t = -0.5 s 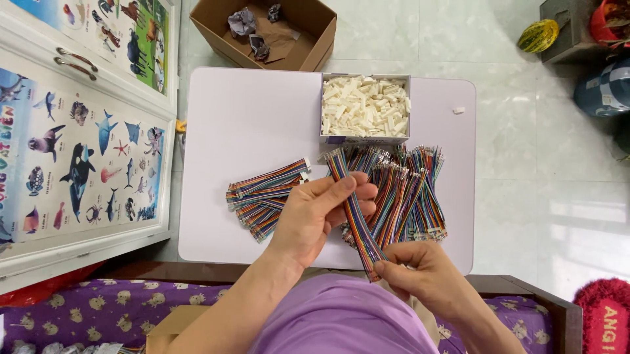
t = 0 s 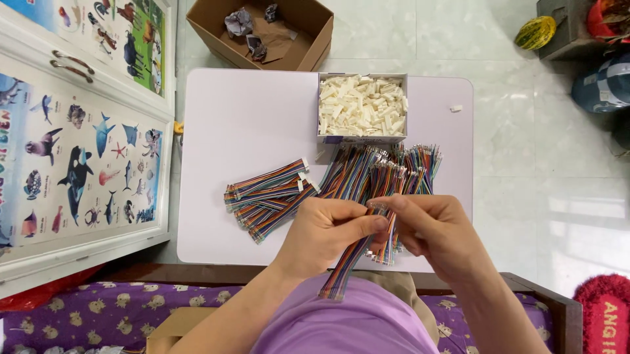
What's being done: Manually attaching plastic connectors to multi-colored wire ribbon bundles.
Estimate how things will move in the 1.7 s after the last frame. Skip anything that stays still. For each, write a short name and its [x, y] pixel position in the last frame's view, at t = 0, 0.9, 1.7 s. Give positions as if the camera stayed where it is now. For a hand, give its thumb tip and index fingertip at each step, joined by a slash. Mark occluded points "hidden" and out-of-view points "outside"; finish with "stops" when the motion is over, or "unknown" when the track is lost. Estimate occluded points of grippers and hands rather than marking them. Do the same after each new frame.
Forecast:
multi-colored wire ribbon: [352, 252] [331, 235] [359, 242]
small white plastic connector: hidden [376, 213] [355, 228]
left hand: [377, 220]/[384, 223] [351, 211]/[361, 211] [357, 245]/[364, 246]
right hand: [397, 199]/[375, 207] [387, 210]/[365, 190] [364, 235]/[352, 237]

